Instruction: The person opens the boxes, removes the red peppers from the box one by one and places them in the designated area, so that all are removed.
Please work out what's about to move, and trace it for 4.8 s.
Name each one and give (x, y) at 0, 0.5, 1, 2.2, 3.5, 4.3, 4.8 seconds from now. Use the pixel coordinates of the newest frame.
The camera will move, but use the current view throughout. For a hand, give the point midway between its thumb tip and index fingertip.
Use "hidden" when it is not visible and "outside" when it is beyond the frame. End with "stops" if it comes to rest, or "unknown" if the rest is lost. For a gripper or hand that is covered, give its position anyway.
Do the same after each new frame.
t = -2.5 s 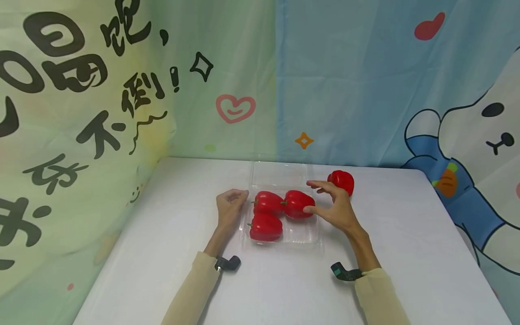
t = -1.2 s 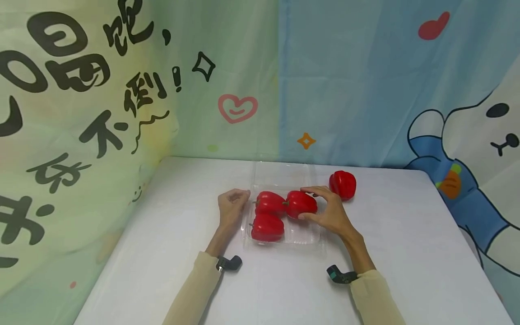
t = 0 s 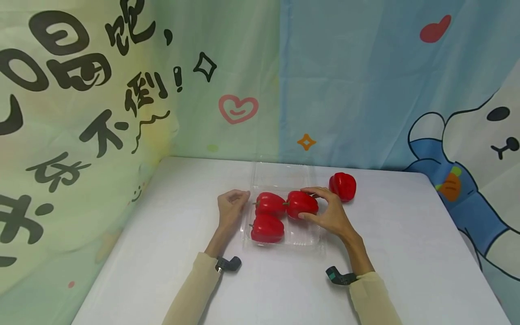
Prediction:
red bell pepper: (301, 205) (302, 204) (303, 203) (306, 199) (315, 196) (319, 195) (323, 194)
right hand: (310, 201) (310, 200) (311, 199) (314, 196) (324, 192) (330, 191) (334, 191)

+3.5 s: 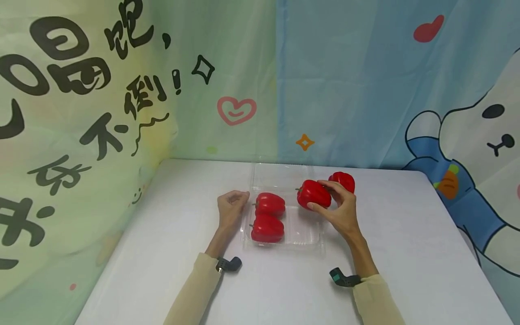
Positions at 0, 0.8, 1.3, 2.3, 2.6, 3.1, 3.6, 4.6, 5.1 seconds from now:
red bell pepper: (314, 195) (318, 194) (322, 193) (328, 194) (330, 194) (336, 193) (340, 193) (348, 196) (353, 195)
right hand: (323, 191) (329, 190) (332, 190) (338, 190) (339, 190) (346, 189) (349, 189) (357, 190) (362, 190)

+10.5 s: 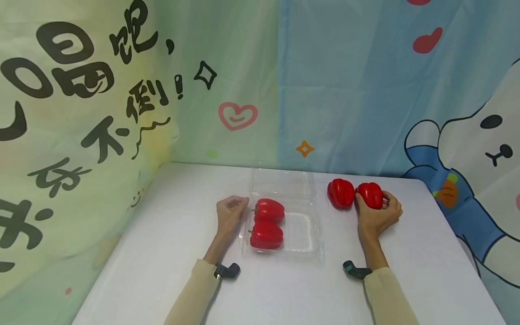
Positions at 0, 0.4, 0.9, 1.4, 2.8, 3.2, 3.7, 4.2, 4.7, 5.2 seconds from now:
right hand: (380, 191) (380, 192) (381, 192) (382, 191) (385, 187) (373, 183) (356, 186) (341, 191) (332, 193) (318, 201)

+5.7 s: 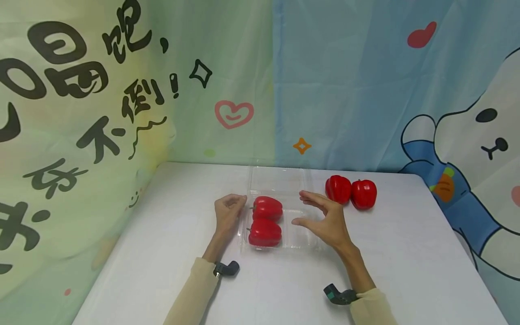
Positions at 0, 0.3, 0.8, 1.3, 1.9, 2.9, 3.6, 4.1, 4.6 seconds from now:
right hand: (306, 204) (300, 207) (291, 215) (283, 221) (278, 226) stops

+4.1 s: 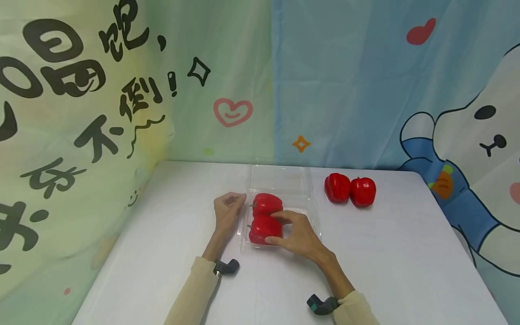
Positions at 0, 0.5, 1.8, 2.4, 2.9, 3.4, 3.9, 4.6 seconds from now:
red bell pepper: (266, 230) (266, 230) (269, 227) (270, 227) (271, 226) (274, 222) (276, 221) (279, 220)
right hand: (278, 226) (279, 225) (279, 223) (281, 222) (282, 220) (285, 217) (287, 216) (289, 216)

